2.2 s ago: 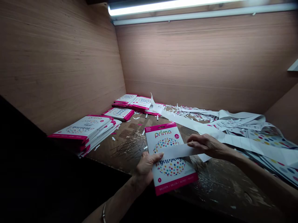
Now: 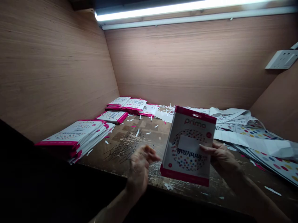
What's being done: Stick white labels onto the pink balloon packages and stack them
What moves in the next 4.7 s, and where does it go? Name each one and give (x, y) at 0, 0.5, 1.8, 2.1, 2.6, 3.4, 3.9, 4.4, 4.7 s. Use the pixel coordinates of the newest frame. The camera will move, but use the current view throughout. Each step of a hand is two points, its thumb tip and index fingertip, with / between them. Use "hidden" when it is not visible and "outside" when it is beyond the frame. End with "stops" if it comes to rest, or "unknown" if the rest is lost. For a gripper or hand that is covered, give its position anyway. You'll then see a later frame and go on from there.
bundle of pink balloon packages: (189, 147) (194, 164) (185, 169) stops
white paper band: (189, 145) (175, 153) (184, 164) stops
left hand: (158, 151)/(161, 152) (168, 146)/(169, 154) (180, 170)/(183, 169) (181, 177)/(184, 165) (180, 179)/(180, 166) (183, 181)/(184, 169) stops
right hand: (198, 147)/(195, 143) (203, 161)/(200, 162) (187, 174)/(182, 161) (187, 175)/(182, 160) (188, 177)/(182, 162) (201, 182)/(191, 166) (199, 182)/(190, 166) stops

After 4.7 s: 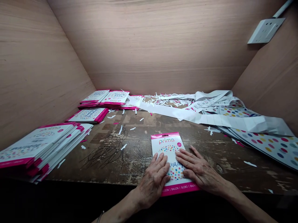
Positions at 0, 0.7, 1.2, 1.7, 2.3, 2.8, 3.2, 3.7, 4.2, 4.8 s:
white barcode label: hidden hidden hidden hidden hidden hidden outside (280, 190) (233, 167) (173, 154)
left hand: (168, 176)/(171, 165) (169, 176)/(173, 168) (160, 170)/(155, 153) (170, 183)/(165, 164) (176, 191)/(171, 163) (173, 184)/(171, 162) (172, 178)/(175, 159) (174, 180)/(175, 159) (175, 185)/(171, 162) (175, 186)/(172, 163)
right hand: (184, 172)/(175, 158) (182, 174)/(173, 157) (182, 175)/(173, 162) (181, 175)/(172, 160) (181, 173)/(174, 152) (223, 176)/(213, 159) (287, 211)/(278, 204) (291, 209)/(289, 208) (238, 169)/(234, 168) (178, 151)/(183, 157)

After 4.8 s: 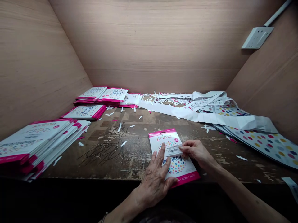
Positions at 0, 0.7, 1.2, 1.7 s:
bundle of pink balloon packages: (171, 157) (170, 157) (154, 173) (112, 185)
white paper band: (171, 152) (170, 153) (154, 166) (114, 172)
white barcode label: (173, 150) (171, 152) (155, 168) (107, 183)
left hand: (175, 179)/(172, 158) (181, 199)/(171, 160) (148, 195)/(148, 180) outside/(48, 222)
right hand: (178, 147)/(182, 152) (180, 148)/(188, 144) unknown

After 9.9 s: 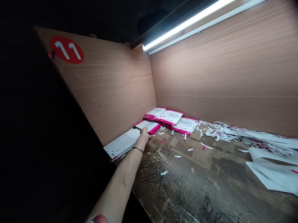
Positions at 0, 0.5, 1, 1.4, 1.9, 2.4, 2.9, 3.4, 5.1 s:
bundle of pink balloon packages: hidden hidden (195, 163) outside (237, 213) (249, 218) outside (212, 191) (203, 177)

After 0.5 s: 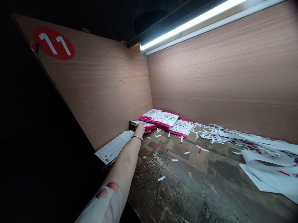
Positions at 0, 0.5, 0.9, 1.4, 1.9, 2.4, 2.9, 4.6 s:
bundle of pink balloon packages: hidden (193, 169) outside (237, 222) outside outside (211, 199) (200, 182)

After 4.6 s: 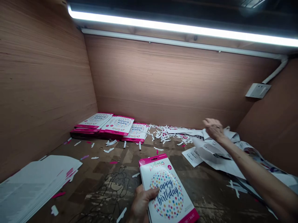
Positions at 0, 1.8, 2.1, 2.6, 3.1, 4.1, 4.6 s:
bundle of pink balloon packages: (166, 192) (161, 218) outside outside outside outside outside
white paper band: hidden (190, 185) outside outside outside outside outside
left hand: (158, 189)/(155, 179) (154, 214)/(153, 195) outside/(152, 216) outside outside outside outside
right hand: (204, 127)/(203, 127) (200, 188)/(201, 184) (176, 220)/(180, 221) (170, 219)/(176, 221) (177, 192)/(175, 195) (178, 205)/(174, 206) unknown

